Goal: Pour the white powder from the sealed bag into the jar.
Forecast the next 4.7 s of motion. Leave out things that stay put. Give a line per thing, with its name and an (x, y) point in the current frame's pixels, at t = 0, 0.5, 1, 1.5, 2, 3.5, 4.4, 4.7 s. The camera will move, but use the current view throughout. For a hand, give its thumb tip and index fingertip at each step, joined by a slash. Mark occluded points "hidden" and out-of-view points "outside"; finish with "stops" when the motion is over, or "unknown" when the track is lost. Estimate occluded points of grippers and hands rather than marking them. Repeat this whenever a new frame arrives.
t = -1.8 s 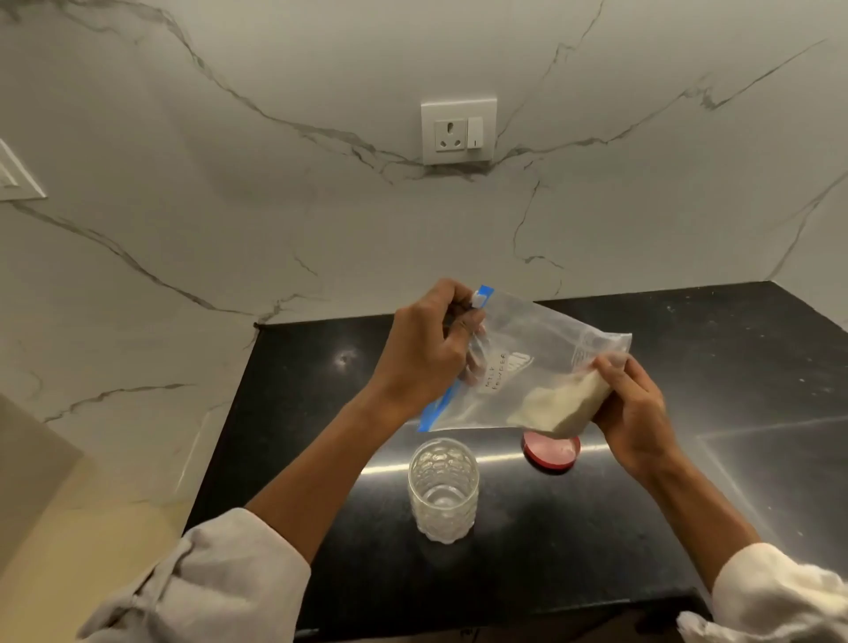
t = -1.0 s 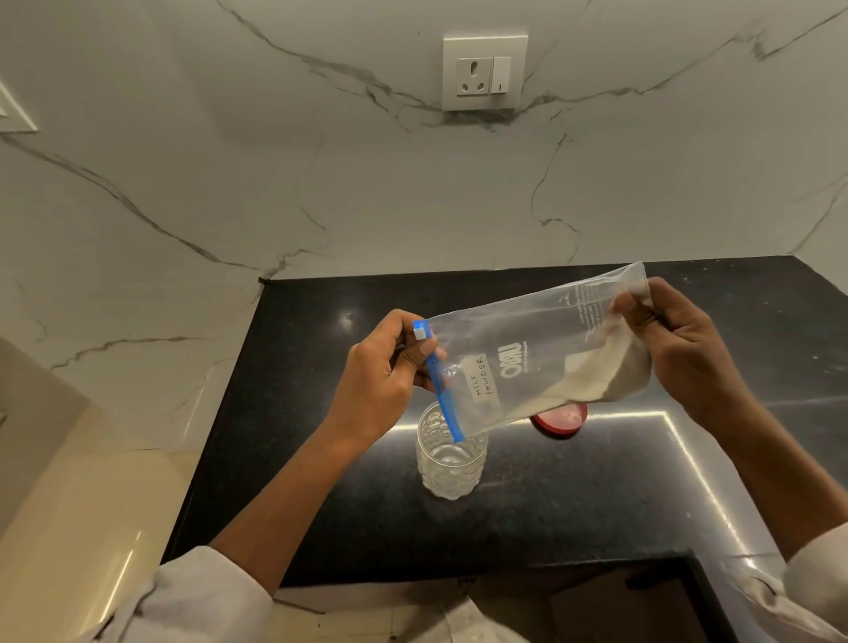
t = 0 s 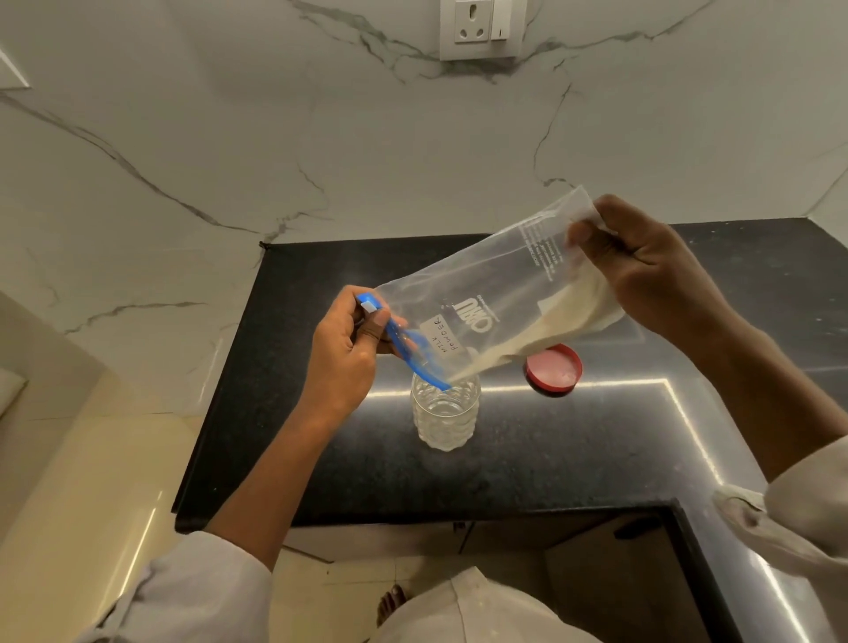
clear zip bag with blue seal: (501, 294) (493, 295) (500, 293) (491, 296) (477, 308) (475, 319) stops
left hand: (382, 311)/(386, 307) (373, 316)/(376, 312) (383, 316)/(387, 310) (381, 319)/(385, 313) (374, 326)/(379, 322) (373, 337)/(376, 330) (372, 334)/(376, 330) (376, 332)/(382, 329)
right hand: (579, 226)/(567, 242) (558, 224)/(549, 234) (575, 222)/(565, 236) (563, 220)/(552, 233) (543, 233)/(533, 243) (536, 246)/(525, 243) (539, 244)/(529, 244) (545, 238)/(539, 244)

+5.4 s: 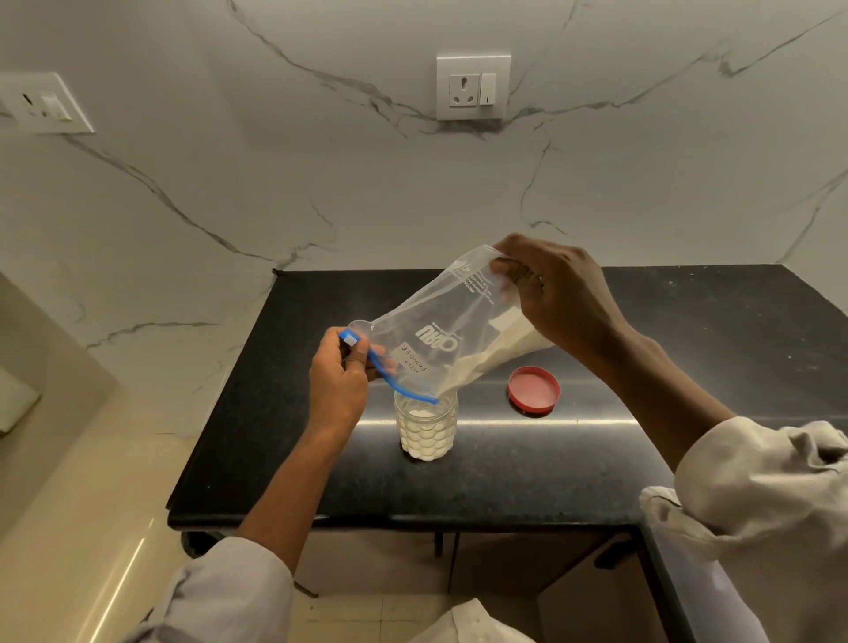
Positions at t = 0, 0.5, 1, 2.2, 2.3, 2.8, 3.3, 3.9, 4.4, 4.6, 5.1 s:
right hand: (499, 255)/(494, 257) (493, 269)/(488, 266) (476, 260)/(473, 263) (490, 250)/(482, 261) (485, 263)/(482, 268) (481, 254)/(476, 261) (472, 252)/(474, 261) (469, 249)/(467, 252) stops

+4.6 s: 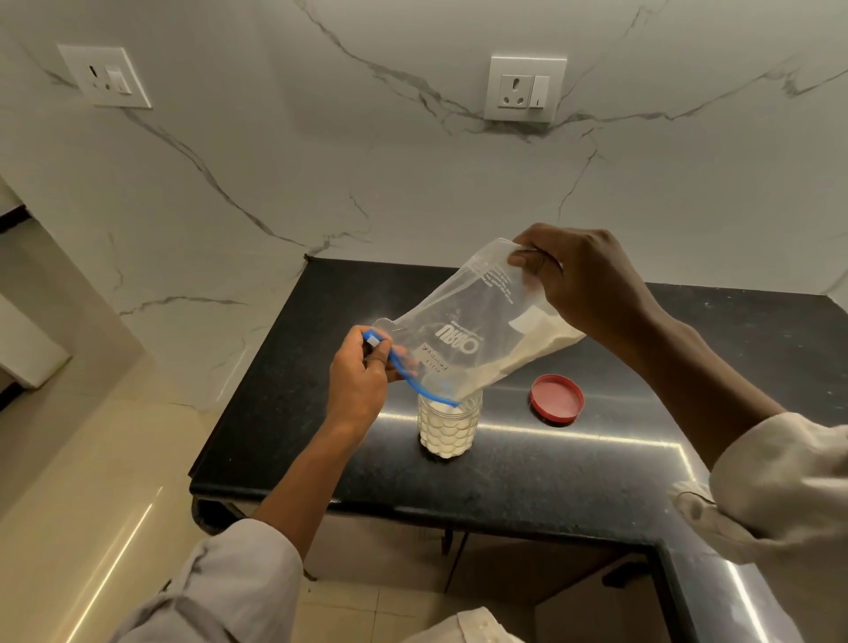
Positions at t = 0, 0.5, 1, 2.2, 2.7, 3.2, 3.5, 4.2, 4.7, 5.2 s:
right hand: (516, 246)/(514, 249) (516, 250)/(516, 253) (520, 243)/(520, 245) (503, 242)/(504, 246) (509, 234)/(507, 240) (502, 240)/(501, 244) stops

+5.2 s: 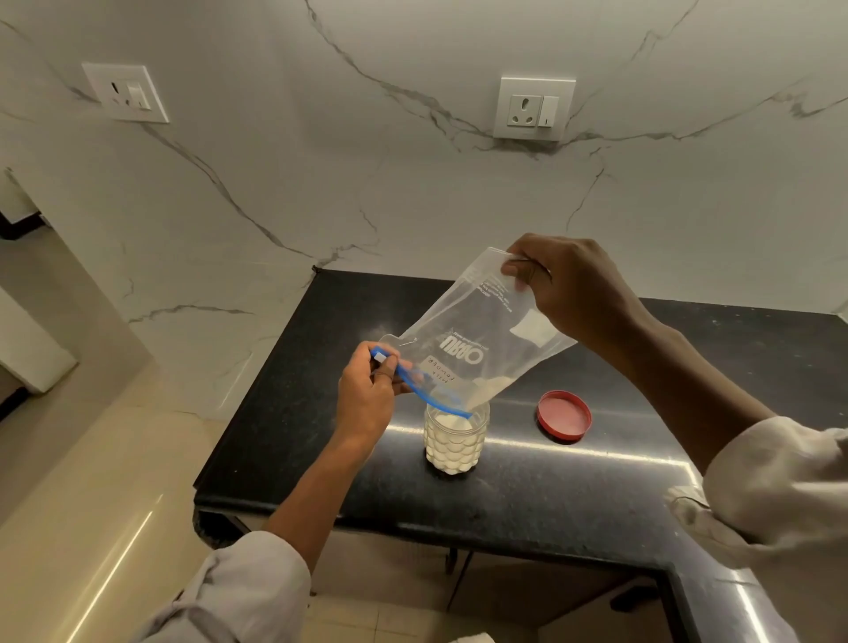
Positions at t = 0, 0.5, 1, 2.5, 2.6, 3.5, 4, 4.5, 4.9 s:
right hand: (509, 257)/(509, 262) (501, 260)/(502, 263) (504, 259)/(504, 260) (500, 250)/(497, 252) (500, 253)/(497, 255) (519, 284)/(522, 264) (523, 291)/(528, 284) (522, 279)/(522, 271) (511, 277)/(514, 260)

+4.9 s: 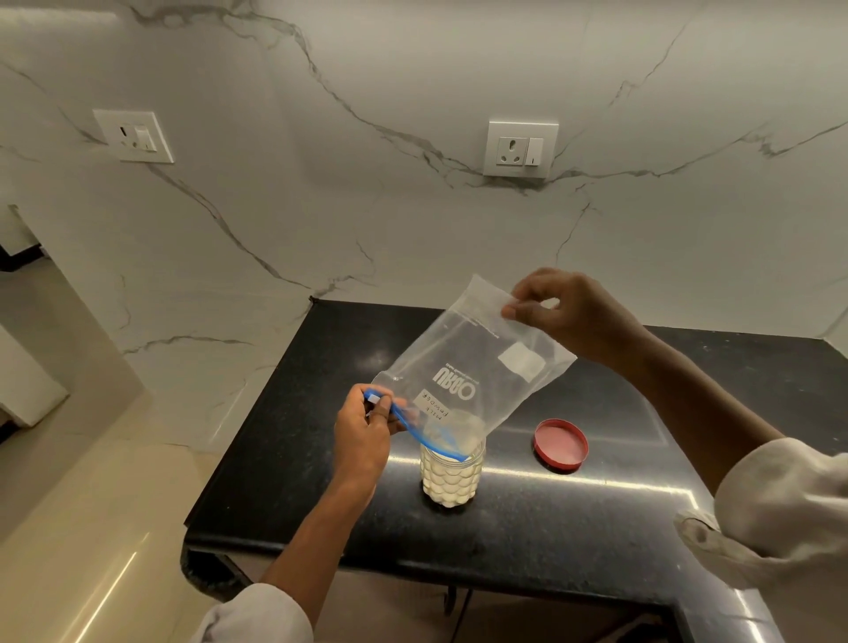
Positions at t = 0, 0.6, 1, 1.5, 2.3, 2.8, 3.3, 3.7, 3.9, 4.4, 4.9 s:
clear zip bag with blue seal: (472, 365) (467, 365) (460, 362) (457, 356) (462, 354) (463, 351) (462, 354) (468, 355) (465, 354) (464, 349) (465, 357)
right hand: (502, 310)/(505, 294) (518, 340)/(524, 337) (509, 338)/(507, 335) (508, 327)/(506, 330) (515, 316)/(513, 314) (514, 319)/(513, 320) (520, 317)/(520, 324) (531, 313)/(530, 329) (529, 312)/(527, 326) (529, 307)/(526, 314) (522, 321)/(525, 329)

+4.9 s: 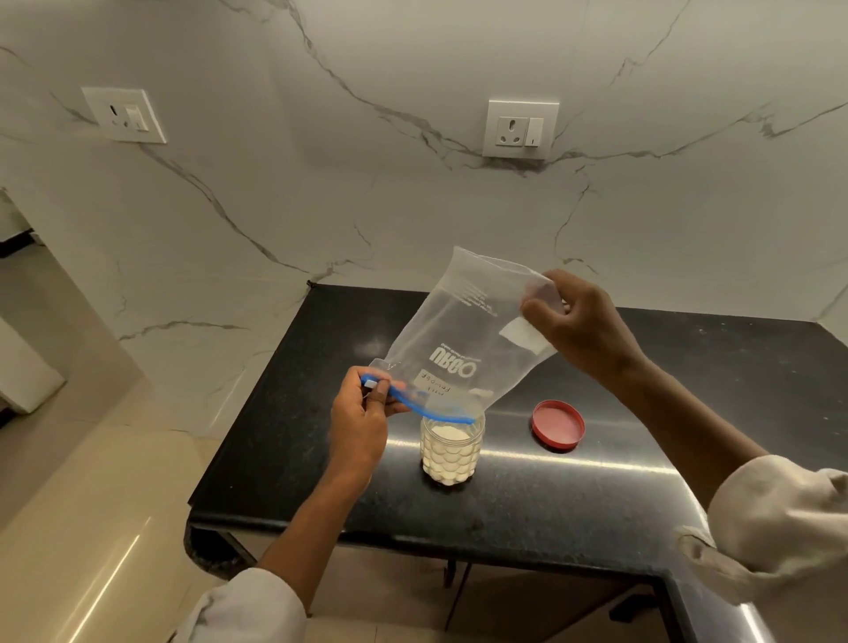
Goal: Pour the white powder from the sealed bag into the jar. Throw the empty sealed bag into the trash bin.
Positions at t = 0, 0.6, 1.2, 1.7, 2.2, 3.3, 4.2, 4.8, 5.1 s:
clear zip bag with blue seal: (465, 337) (462, 342) (492, 338) (515, 357) (522, 350) (529, 324) (546, 311) (501, 309) (483, 316)
left hand: (381, 382)/(384, 378) (380, 382)/(385, 379) (397, 367)/(402, 367) (427, 324)/(435, 326) (526, 272)/(524, 276) (515, 262)/(510, 257) (481, 280)/(475, 270) (444, 309)/(455, 303) (422, 310)/(438, 295)
right hand: (523, 301)/(525, 308) (520, 312)/(521, 322) (571, 304)/(569, 316) (590, 353)/(590, 355) (568, 292)/(560, 276) (563, 253)/(562, 257) (637, 215)/(625, 217) (550, 316)/(540, 293) (529, 308)/(516, 286)

